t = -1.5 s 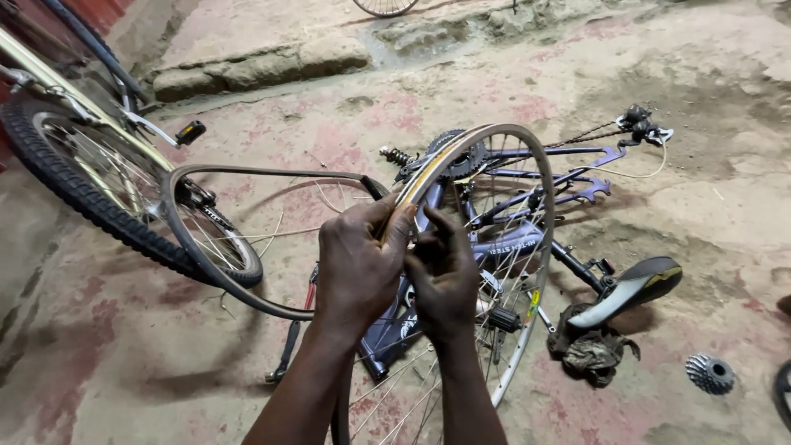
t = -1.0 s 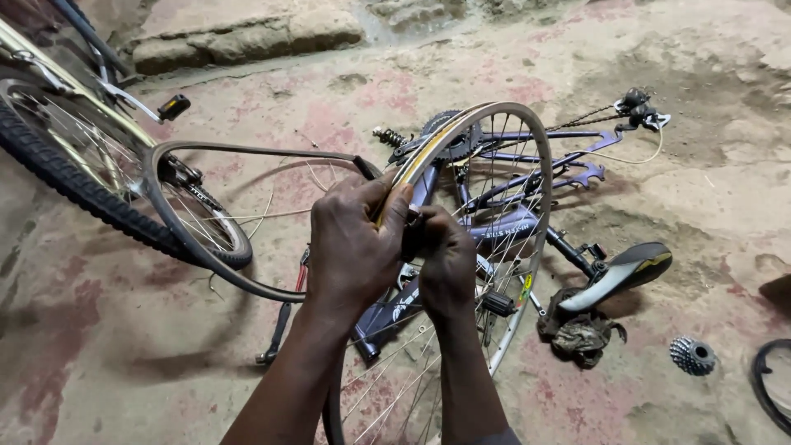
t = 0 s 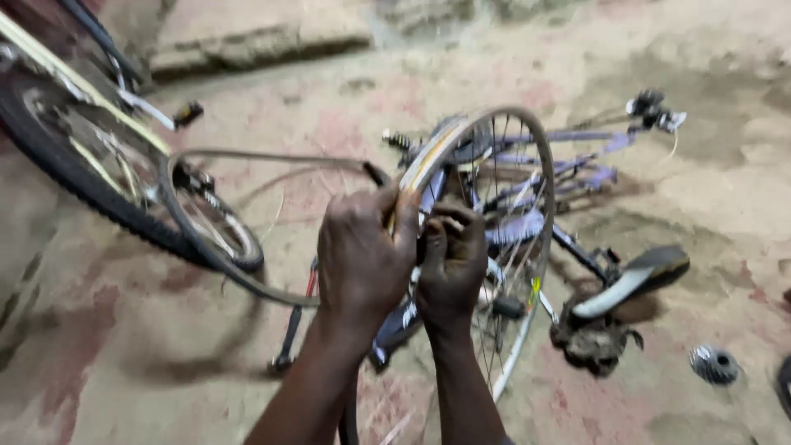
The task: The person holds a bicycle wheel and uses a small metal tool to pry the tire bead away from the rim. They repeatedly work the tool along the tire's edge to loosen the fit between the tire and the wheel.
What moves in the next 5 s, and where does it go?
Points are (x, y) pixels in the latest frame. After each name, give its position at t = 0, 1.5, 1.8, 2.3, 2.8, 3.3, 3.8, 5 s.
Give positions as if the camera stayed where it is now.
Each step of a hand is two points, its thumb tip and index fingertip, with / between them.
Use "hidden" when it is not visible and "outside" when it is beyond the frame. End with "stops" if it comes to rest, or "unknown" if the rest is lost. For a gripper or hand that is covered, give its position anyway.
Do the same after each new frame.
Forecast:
small metal tool: (423, 221) (415, 223) (413, 221) (460, 202) (404, 228) (403, 226) (400, 232) hidden
left hand: (411, 194)/(404, 192) (404, 185)/(399, 190) (397, 181)/(409, 210) (388, 196)/(409, 193) (383, 206)/(397, 208) (387, 200)/(403, 207) (400, 201)/(395, 208) (411, 204)/(402, 195)
right hand: (440, 217)/(438, 209) (426, 215)/(410, 217) (425, 219)/(409, 219) (449, 218)/(450, 218) (386, 250)/(407, 207) (388, 248)/(407, 208) (395, 245)/(398, 212) (404, 193)/(394, 253)

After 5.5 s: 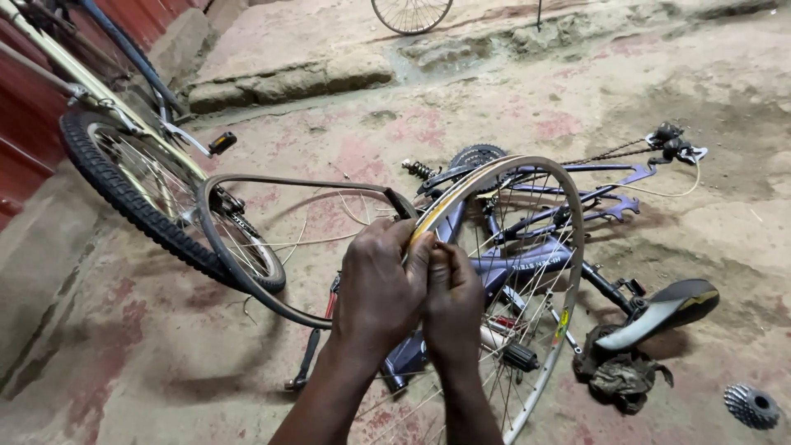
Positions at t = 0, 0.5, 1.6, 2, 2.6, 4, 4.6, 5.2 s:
silver spoked bicycle wheel with yellow rim strip: (482, 331) (488, 333) (455, 367) (457, 373) (456, 381) (459, 339) stops
left hand: (423, 238)/(416, 233) (437, 235)/(425, 232) (436, 252)/(420, 262) (438, 277)/(426, 272) (427, 275)/(417, 275) (406, 248)/(401, 239) (404, 246)/(400, 234) (400, 244)/(397, 234)
right hand: (434, 253)/(421, 250) (451, 237)/(418, 278) (414, 282)/(421, 264) (439, 260)/(407, 279) (417, 294)/(422, 264) (402, 267)/(402, 261) (408, 270)/(413, 248) (400, 263)/(391, 261)

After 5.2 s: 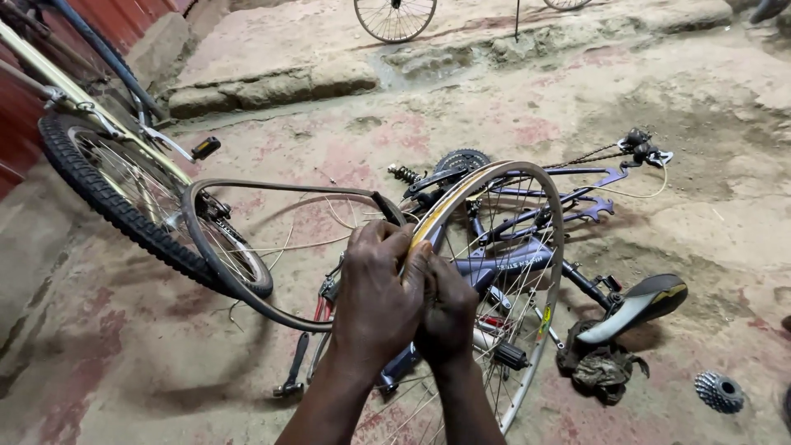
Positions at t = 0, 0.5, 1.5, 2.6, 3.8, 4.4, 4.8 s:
left hand: (419, 245)/(412, 236) (425, 249)/(413, 231) (426, 262)/(423, 237) (427, 246)/(417, 234) (433, 253)/(424, 236) (434, 253)/(427, 237) (419, 254)/(419, 240)
right hand: (416, 263)/(406, 262) (418, 268)/(428, 250) (436, 266)/(433, 254) (423, 277)/(426, 249) (447, 251)/(420, 288) (454, 257)/(422, 286) (419, 272)/(433, 258)

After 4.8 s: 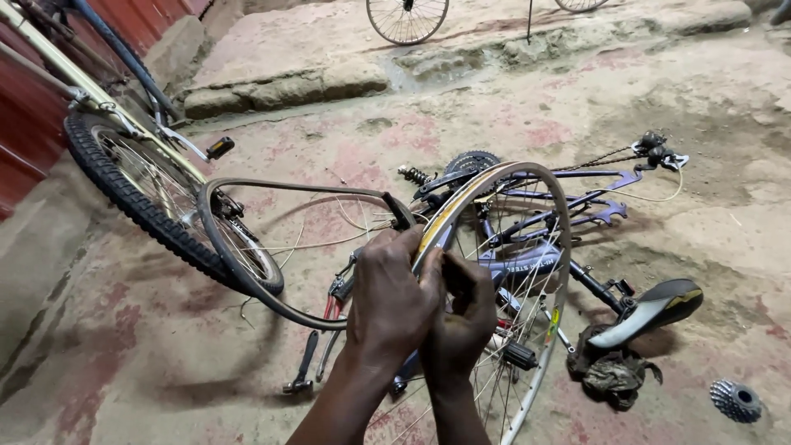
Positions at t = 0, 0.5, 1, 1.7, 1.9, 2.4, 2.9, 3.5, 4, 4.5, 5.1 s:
silver spoked bicycle wheel with yellow rim strip: (477, 334) (484, 342) (486, 338) (481, 341) (480, 338) (492, 343) (486, 336) (484, 336) (484, 334) stops
left hand: (429, 255)/(429, 241) (434, 245)/(426, 239) (432, 262)/(430, 241) (435, 263)/(429, 248) (430, 264)/(426, 238) (429, 236)/(433, 275) (416, 242)/(424, 250) (432, 250)/(441, 258) (419, 245)/(421, 259) (426, 239)/(435, 256) (424, 236)/(427, 264)
right hand: (429, 273)/(443, 260) (444, 267)/(421, 270) (427, 281)/(440, 255) (450, 260)/(421, 296) (420, 286)/(440, 258) (440, 246)/(428, 292) (418, 286)/(440, 251) (447, 253)/(425, 298) (416, 290)/(443, 258) (444, 247)/(430, 290) (457, 266)/(425, 283)

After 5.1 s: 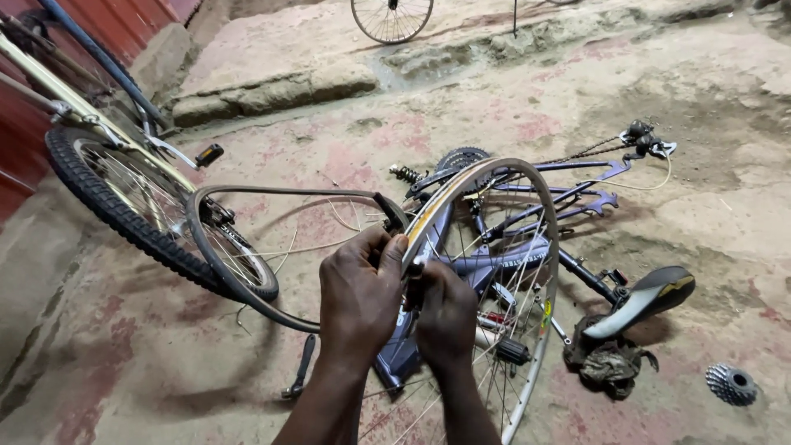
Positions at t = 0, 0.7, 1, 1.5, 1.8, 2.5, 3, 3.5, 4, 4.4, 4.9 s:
small metal tool: (418, 265) (416, 271) (415, 274) (413, 279) (413, 282) (414, 280) (416, 278) (419, 276) (422, 280) stops
left hand: (398, 236)/(403, 264) (399, 246)/(416, 242) (398, 245)/(412, 243) (401, 247)/(406, 264) (403, 246)/(410, 257) (401, 242)/(404, 263) (407, 241)/(417, 233) (407, 246)/(409, 261) (412, 247)/(415, 261) (409, 248)/(420, 254) (406, 243)/(407, 272)
right hand: (435, 265)/(405, 283) (413, 248)/(407, 303) (414, 252)/(395, 310) (427, 270)/(416, 274) (417, 286)/(415, 258) (415, 276)/(413, 264) (416, 249)/(410, 297) (418, 291)/(427, 267) (434, 262)/(413, 292) (432, 264)/(410, 286) (425, 281)/(423, 275)

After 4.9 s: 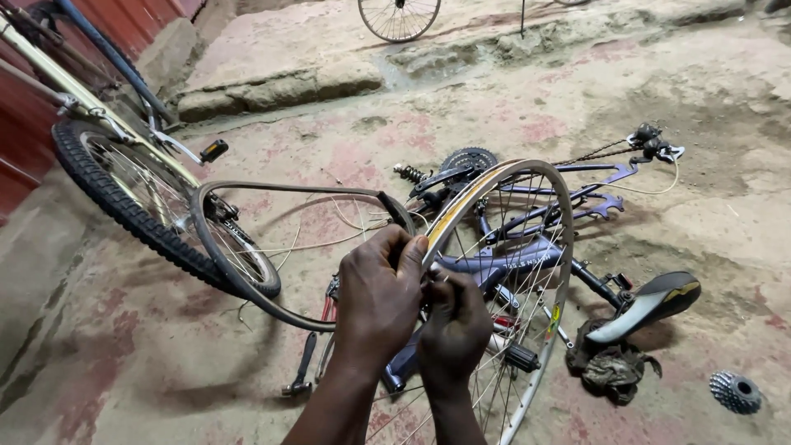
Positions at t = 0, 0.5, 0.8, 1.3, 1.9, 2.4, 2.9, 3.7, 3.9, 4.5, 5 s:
silver spoked bicycle wheel with yellow rim strip: (480, 334) (476, 337) (474, 334) (475, 334) (474, 335) (471, 330) (471, 334) (471, 344) (472, 357) (475, 378) (492, 353)
small metal tool: (436, 277) (427, 272) (419, 277) (425, 271) (421, 276) (421, 272) (421, 269) (428, 278) hidden hidden hidden
left hand: (418, 242)/(417, 271) (418, 245)/(428, 257) (406, 245)/(412, 258) (414, 247)/(421, 257) (406, 248)/(413, 253) (405, 244)/(412, 254) (404, 248)/(411, 252) (411, 259)/(418, 244) (417, 274)/(423, 261) (427, 263)/(444, 264) (432, 273)/(452, 263)
right hand: (435, 280)/(432, 274) (433, 257)/(417, 301) (412, 288)/(423, 265) (438, 261)/(421, 294) (428, 272)/(448, 253) (408, 287)/(421, 268) (454, 277)/(410, 277) (432, 285)/(413, 289) (436, 279)/(415, 305) (436, 316)/(451, 282) (434, 312)/(447, 276)

